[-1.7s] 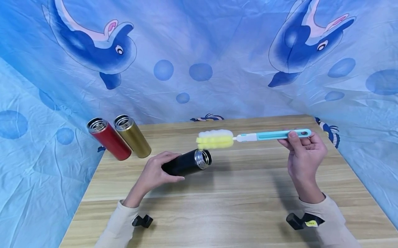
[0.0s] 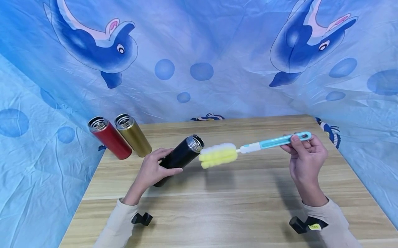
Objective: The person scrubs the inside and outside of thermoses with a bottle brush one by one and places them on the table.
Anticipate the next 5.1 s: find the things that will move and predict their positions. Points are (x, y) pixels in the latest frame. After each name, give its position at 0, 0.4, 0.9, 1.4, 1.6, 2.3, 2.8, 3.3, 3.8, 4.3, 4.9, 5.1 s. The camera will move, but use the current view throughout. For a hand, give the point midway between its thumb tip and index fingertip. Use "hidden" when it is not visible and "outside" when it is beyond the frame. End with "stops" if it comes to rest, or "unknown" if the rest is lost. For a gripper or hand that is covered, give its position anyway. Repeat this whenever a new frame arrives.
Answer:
black thermos: (178, 160) (179, 162) (185, 167) (187, 169) (188, 169) (191, 169) (197, 174) (198, 172) (198, 171) (194, 167) (191, 162) (189, 160)
yellow sponge bottle brush with blue handle: (257, 146) (258, 146) (261, 142) (262, 140) (263, 138) (260, 138) (251, 132) (247, 133) (246, 138) (241, 149) (239, 165) (239, 169)
left hand: (175, 161) (177, 164) (181, 168) (184, 169) (185, 170) (186, 165) (191, 167) (191, 164) (191, 163) (186, 159) (184, 154) (182, 152)
right hand: (293, 136) (293, 135) (299, 134) (300, 134) (300, 134) (297, 132) (286, 128) (281, 129) (279, 132) (271, 140) (267, 152) (266, 155)

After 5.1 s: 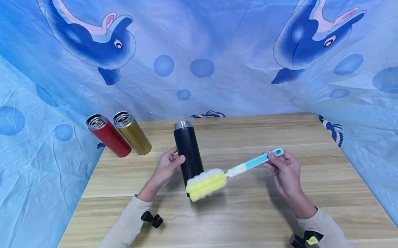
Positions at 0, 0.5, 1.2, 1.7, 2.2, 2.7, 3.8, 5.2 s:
black thermos: (190, 159) (190, 161) (193, 166) (193, 167) (194, 168) (196, 169) (196, 171) (197, 173)
yellow sponge bottle brush with blue handle: (240, 168) (240, 169) (242, 167) (243, 162) (244, 160) (246, 161) (244, 147) (243, 134)
left hand: (183, 151) (183, 153) (187, 159) (187, 157) (187, 159) (187, 161) (188, 163) (190, 163)
right hand: (268, 154) (269, 153) (271, 151) (274, 149) (276, 147) (276, 148) (275, 137) (278, 127)

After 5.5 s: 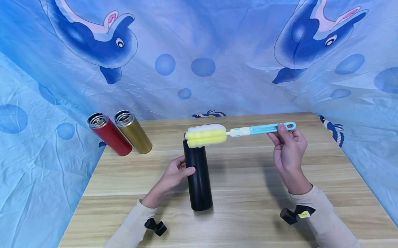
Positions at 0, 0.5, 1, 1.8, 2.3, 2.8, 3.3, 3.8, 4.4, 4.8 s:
black thermos: (198, 172) (197, 171) (194, 167) (194, 168) (193, 166) (190, 162) stops
yellow sponge bottle brush with blue handle: (244, 131) (242, 131) (239, 138) (239, 141) (240, 143) (240, 151) (239, 161) (238, 171) (239, 167) (240, 163)
left hand: (192, 164) (191, 164) (187, 160) (186, 159) (184, 156) (181, 152) (180, 151) (180, 152) (183, 155) (183, 156)
right hand: (279, 125) (277, 125) (272, 130) (272, 134) (272, 135) (271, 142) (269, 150) (267, 153) (268, 151) (271, 149)

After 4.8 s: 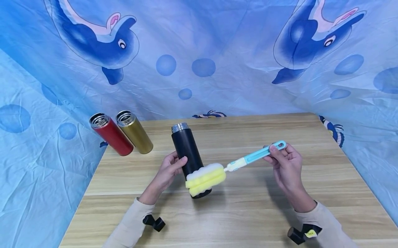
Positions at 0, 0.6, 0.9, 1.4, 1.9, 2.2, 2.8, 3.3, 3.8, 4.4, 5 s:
yellow sponge bottle brush with blue handle: (240, 163) (240, 161) (241, 162) (240, 158) (240, 151) (240, 147) (238, 141) (238, 138) (238, 136) (239, 137) (237, 145)
left hand: (184, 156) (187, 160) (186, 162) (186, 163) (186, 162) (186, 161) (187, 164) (187, 163) (186, 163) (185, 161) (181, 157)
right hand: (270, 148) (270, 145) (270, 147) (270, 145) (271, 140) (271, 137) (270, 131) (271, 130) (272, 130) (271, 130) (268, 138)

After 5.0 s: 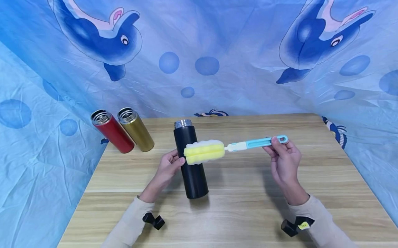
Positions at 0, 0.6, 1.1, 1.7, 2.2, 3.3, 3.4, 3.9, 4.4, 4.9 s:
black thermos: (191, 160) (189, 157) (186, 152) (183, 145) (183, 144) (181, 143) (181, 143) (178, 139) (171, 132) (166, 129)
yellow sponge bottle brush with blue handle: (241, 145) (239, 157) (239, 165) (239, 172) (237, 171) (240, 168) (239, 168) (244, 168) (256, 160) (264, 153)
left hand: (183, 156) (181, 152) (179, 148) (174, 140) (174, 140) (173, 141) (172, 140) (171, 139) (166, 133) (161, 131)
right hand: (272, 139) (270, 147) (269, 154) (269, 159) (266, 159) (269, 157) (268, 158) (275, 159) (289, 154) (299, 151)

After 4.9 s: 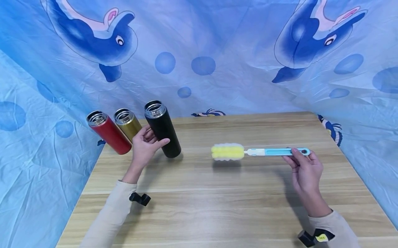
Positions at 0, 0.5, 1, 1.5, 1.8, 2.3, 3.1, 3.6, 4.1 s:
yellow sponge bottle brush with blue handle: (261, 152) (270, 147) (286, 140) (297, 135) (298, 135) (294, 136) (288, 139) (283, 141) (276, 145)
left hand: (158, 131) (154, 130) (152, 128) (152, 129) (152, 129) (152, 129) (152, 130) (150, 132) (146, 146)
right hand: (295, 150) (305, 150) (320, 150) (330, 149) (329, 150) (319, 152) (305, 152) (292, 155) (283, 164)

